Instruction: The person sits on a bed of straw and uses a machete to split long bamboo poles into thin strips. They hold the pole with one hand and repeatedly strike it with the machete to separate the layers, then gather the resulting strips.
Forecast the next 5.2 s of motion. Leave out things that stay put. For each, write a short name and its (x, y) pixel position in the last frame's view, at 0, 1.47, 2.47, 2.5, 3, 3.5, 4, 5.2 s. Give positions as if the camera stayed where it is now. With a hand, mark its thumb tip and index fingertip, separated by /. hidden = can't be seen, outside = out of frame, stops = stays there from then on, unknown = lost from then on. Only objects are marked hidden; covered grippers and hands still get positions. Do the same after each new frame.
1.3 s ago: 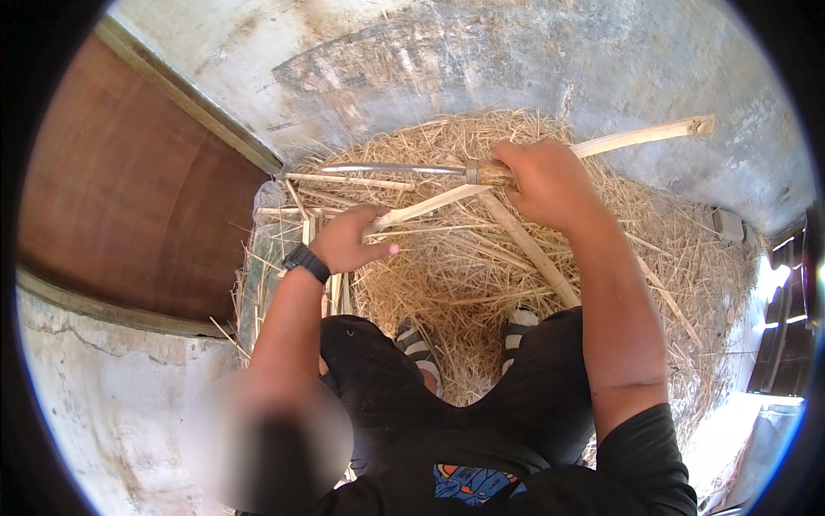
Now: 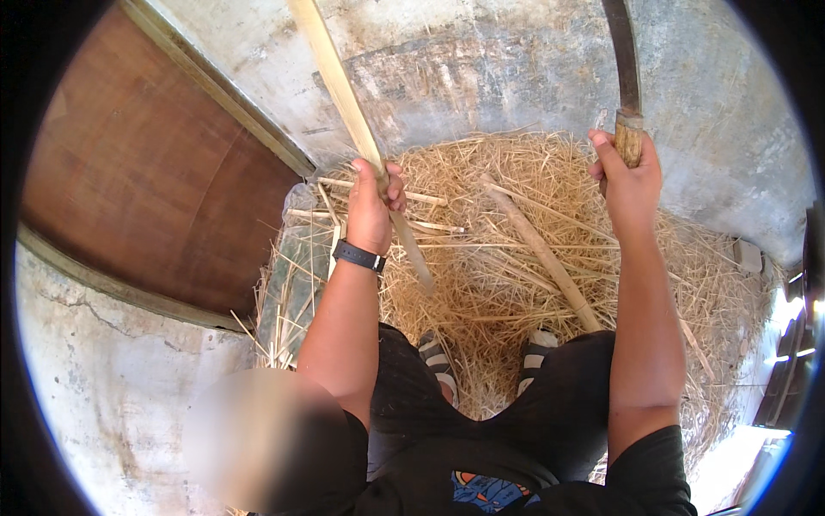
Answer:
machete with wooden handle: (628, 77) (477, 138) (360, 237) (365, 237) (355, 223) (344, 229) (376, 253) (399, 254)
long flat bamboo strip: (355, 123) (309, 185) (203, 250) (202, 251) (177, 242) (260, 228) (276, 234) (268, 222)
left hand: (352, 158)/(396, 171) (129, 52)/(153, 41) (81, 301)/(119, 237) (83, 297)/(119, 235) (78, 270)/(123, 194) (80, 183)/(129, 176) (107, 167)/(133, 189) (104, 153)/(132, 172)
right hand: (598, 135)/(606, 140) (520, 215)/(531, 192) (393, 303)/(407, 283) (399, 302)/(412, 283) (400, 298)/(416, 279) (387, 306)/(397, 291) (406, 318)/(414, 303) (417, 311)/(424, 302)

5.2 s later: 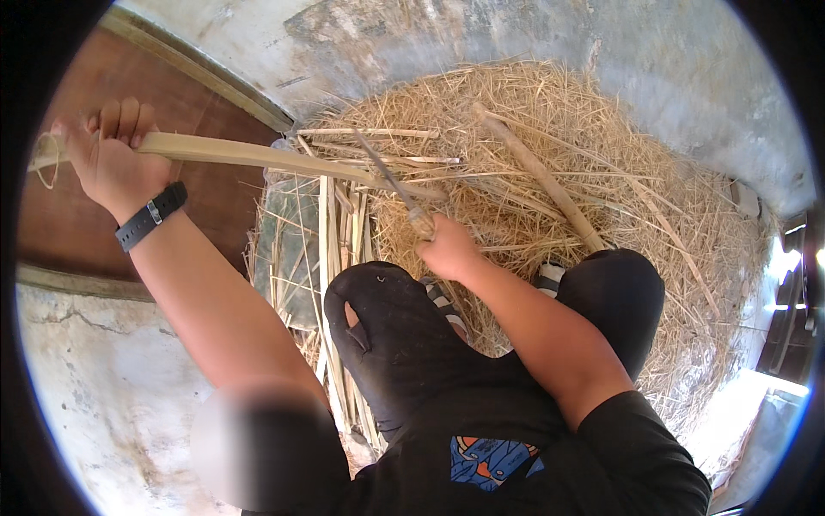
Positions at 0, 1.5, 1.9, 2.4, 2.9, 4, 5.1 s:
machete with wooden handle: (397, 186) (406, 203) (388, 211) (400, 209) (404, 212) (442, 217) (322, 216)
long flat bamboo strip: (251, 155) (257, 192) (265, 197) (264, 197) (260, 210) stops
left hand: (66, 116)/(96, 128) (77, 203)/(96, 218) (71, 216)/(93, 228) (78, 205)/(96, 223) (89, 225)/(109, 244) (83, 233)/(103, 248) (84, 215)/(101, 230)
right hand: (422, 245)/(428, 235) (431, 260)/(439, 249) (429, 259)/(434, 246) (425, 261)/(429, 246) (430, 260)/(432, 245) (448, 258)/(451, 239) (386, 270)/(385, 250)

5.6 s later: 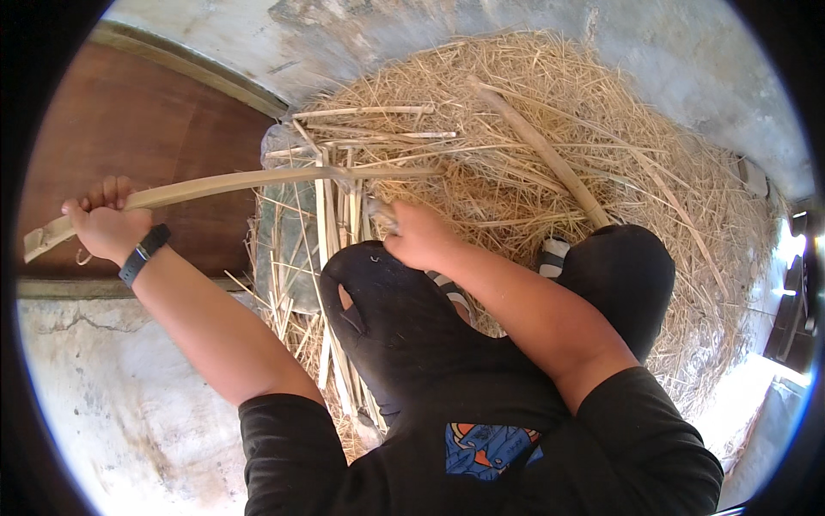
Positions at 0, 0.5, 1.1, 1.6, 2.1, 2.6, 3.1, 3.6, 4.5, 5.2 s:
machete with wooden handle: (348, 183) (348, 173) (316, 184) (327, 196) (382, 204) (379, 212) (330, 212) (322, 207) (411, 156) (399, 77)
long flat bamboo strip: (239, 179) (235, 173) (243, 174) (247, 191) (251, 204) (250, 205) (252, 211) (249, 210) (218, 277) (240, 281)
left hand: (69, 196)/(87, 208) (66, 177)/(84, 195) (67, 180)/(84, 197) (71, 226)/(94, 241) (83, 251)/(104, 260) (83, 251)/(105, 263) (91, 258)/(111, 269) (90, 259)/(109, 271) (102, 356)/(125, 356) (126, 456)/(149, 457)
right hand: (397, 238)/(403, 221) (392, 234)/(398, 216) (391, 238)/(394, 219) (410, 240)/(409, 224) (422, 240)/(420, 223) (413, 246)/(412, 229) (408, 243)/(402, 225) (408, 236)/(406, 220) (443, 209)/(449, 199) (448, 183)/(446, 161)

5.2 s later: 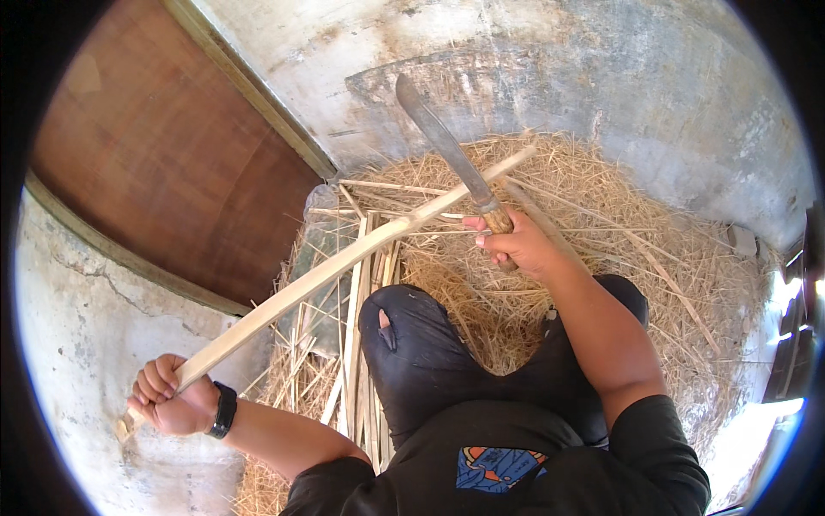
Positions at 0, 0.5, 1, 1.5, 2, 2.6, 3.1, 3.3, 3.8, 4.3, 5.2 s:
machete with wooden handle: (458, 161) (516, 150) (529, 153) (488, 154) (462, 144) (486, 143) (543, 153) (565, 138) (596, 113) (586, 103) (457, 150)
long flat bamboo strip: (333, 267) (329, 266) (409, 261) (466, 247) (465, 250) (399, 234) (391, 229) (400, 221) (391, 153) (379, 148) (370, 150)
left hand: (126, 394)/(153, 404) (152, 346)/(170, 321) (261, 334)/(303, 319) (384, 412)/(369, 397) (387, 411)/(385, 416) (286, 381)/(283, 393) (273, 384)/(269, 394) (276, 386)/(272, 394) (302, 351)/(302, 366) (307, 356)/(308, 368) (313, 356)/(314, 369)
right hand: (482, 239)/(481, 225) (506, 206)/(508, 197) (514, 200)/(516, 193) (487, 220)/(491, 207) (481, 228)/(481, 219) (543, 188)/(553, 182) (552, 181)/(564, 182) (566, 179)/(577, 182) (570, 162)/(575, 171) (562, 163)/(567, 166) (515, 207)/(522, 192)

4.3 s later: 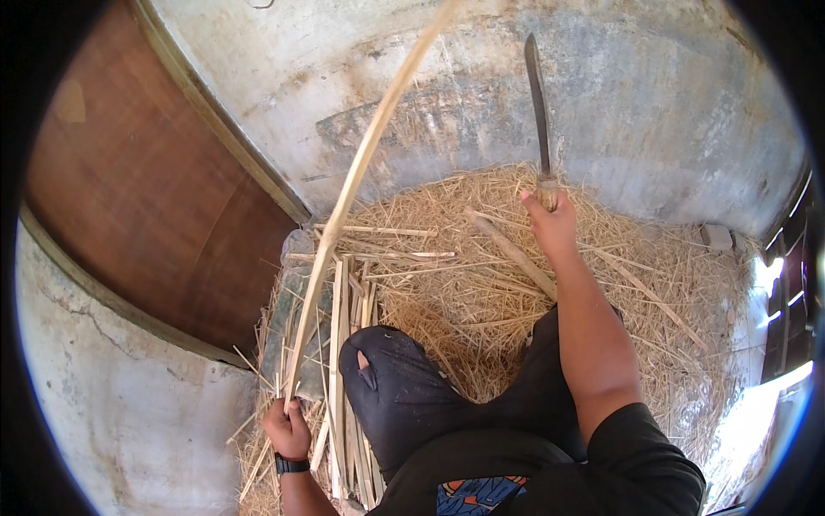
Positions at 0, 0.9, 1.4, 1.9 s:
machete with wooden handle: (543, 133) (421, 192) (398, 234) (398, 234)
long flat bamboo strip: (348, 193) (340, 196) (367, 204) (375, 207)
left hand: (290, 398)/(292, 411) (296, 398)/(299, 412) (307, 404)/(311, 418) (324, 411)/(318, 409)
right hand: (524, 194)/(529, 196) (480, 242)/(486, 226) (477, 259)/(479, 240) (478, 258)/(482, 241)

